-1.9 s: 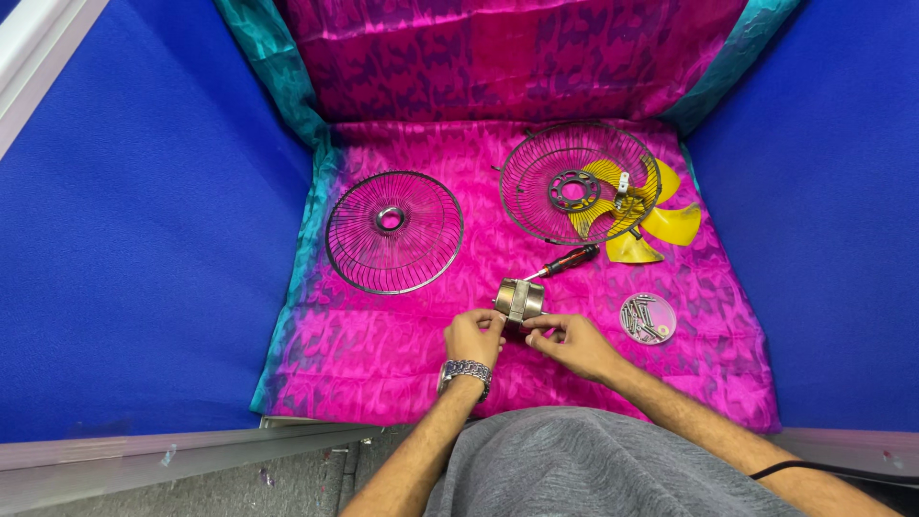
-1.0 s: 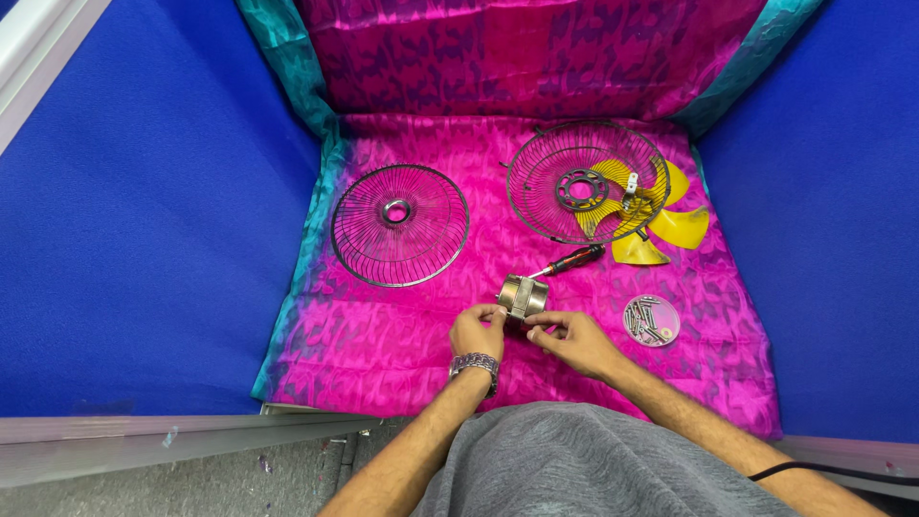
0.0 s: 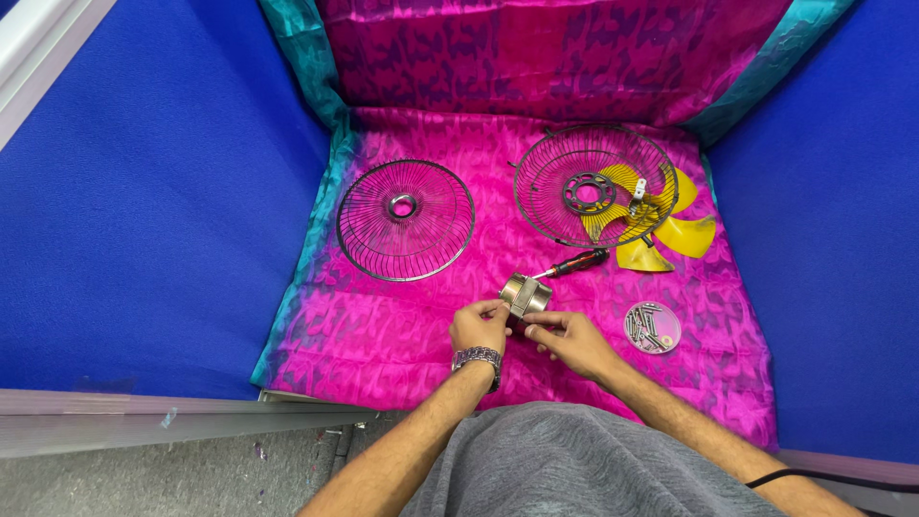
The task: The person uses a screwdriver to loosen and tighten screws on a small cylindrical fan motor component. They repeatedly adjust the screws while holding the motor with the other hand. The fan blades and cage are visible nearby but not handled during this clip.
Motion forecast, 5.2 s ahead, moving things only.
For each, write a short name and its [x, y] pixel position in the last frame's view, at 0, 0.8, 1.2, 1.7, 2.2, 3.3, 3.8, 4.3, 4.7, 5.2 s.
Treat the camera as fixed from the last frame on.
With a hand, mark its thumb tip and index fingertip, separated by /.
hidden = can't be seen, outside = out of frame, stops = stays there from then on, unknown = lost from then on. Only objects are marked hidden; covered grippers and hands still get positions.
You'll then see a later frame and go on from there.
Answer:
cylindrical metal fan motor: [524, 297] [524, 298] [524, 297] [523, 298] [526, 296] [531, 294] [530, 294] [530, 295] [531, 292] [533, 280]
left hand: [504, 304]/[500, 301] [506, 309]/[500, 318] [505, 305]/[500, 315] [501, 312]/[502, 314] [504, 305]/[498, 317] [507, 301]/[502, 303] [507, 306]/[502, 306] [506, 296]/[482, 290] [508, 303]/[505, 287] [527, 296]/[502, 272]
right hand: [530, 333]/[524, 321] [531, 337]/[524, 325] [530, 338]/[524, 325] [532, 350]/[523, 325] [534, 352]/[523, 322] [537, 341]/[526, 319] [537, 344]/[526, 319] [535, 350]/[519, 315] [539, 338]/[526, 315] [547, 307]/[551, 293]

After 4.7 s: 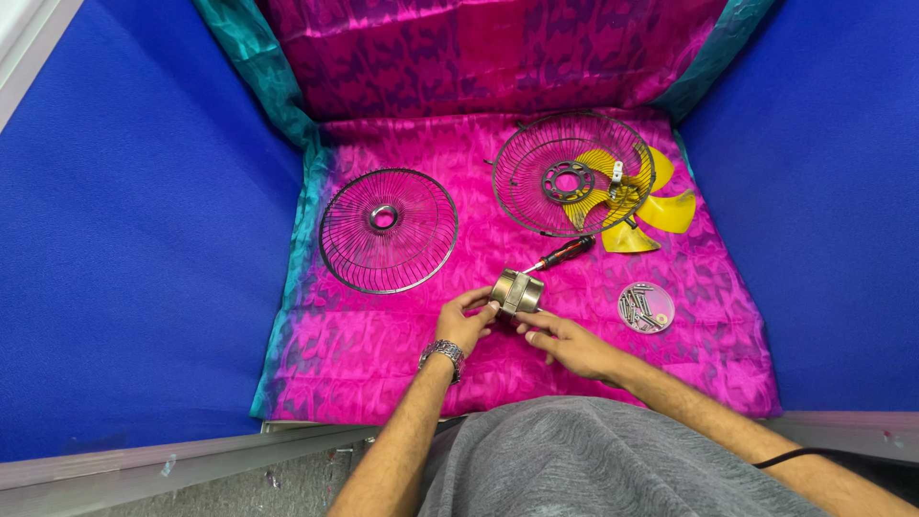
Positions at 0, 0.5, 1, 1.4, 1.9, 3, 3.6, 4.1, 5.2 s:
cylindrical metal fan motor: [517, 292] [517, 280] [514, 273] [515, 274] [516, 274] [515, 275] [512, 271] [506, 264] [507, 265]
left hand: [496, 306]/[492, 290] [513, 297]/[485, 276] [512, 298]/[486, 269] [512, 294]/[487, 267] [516, 299]/[488, 269] [511, 297]/[504, 295] [507, 286]/[502, 292] stops
right hand: [530, 338]/[516, 316] [535, 306]/[537, 290] [521, 296]/[530, 285] [524, 297]/[532, 287] [525, 298]/[533, 286] [526, 300]/[534, 288] [516, 294]/[528, 281] stops

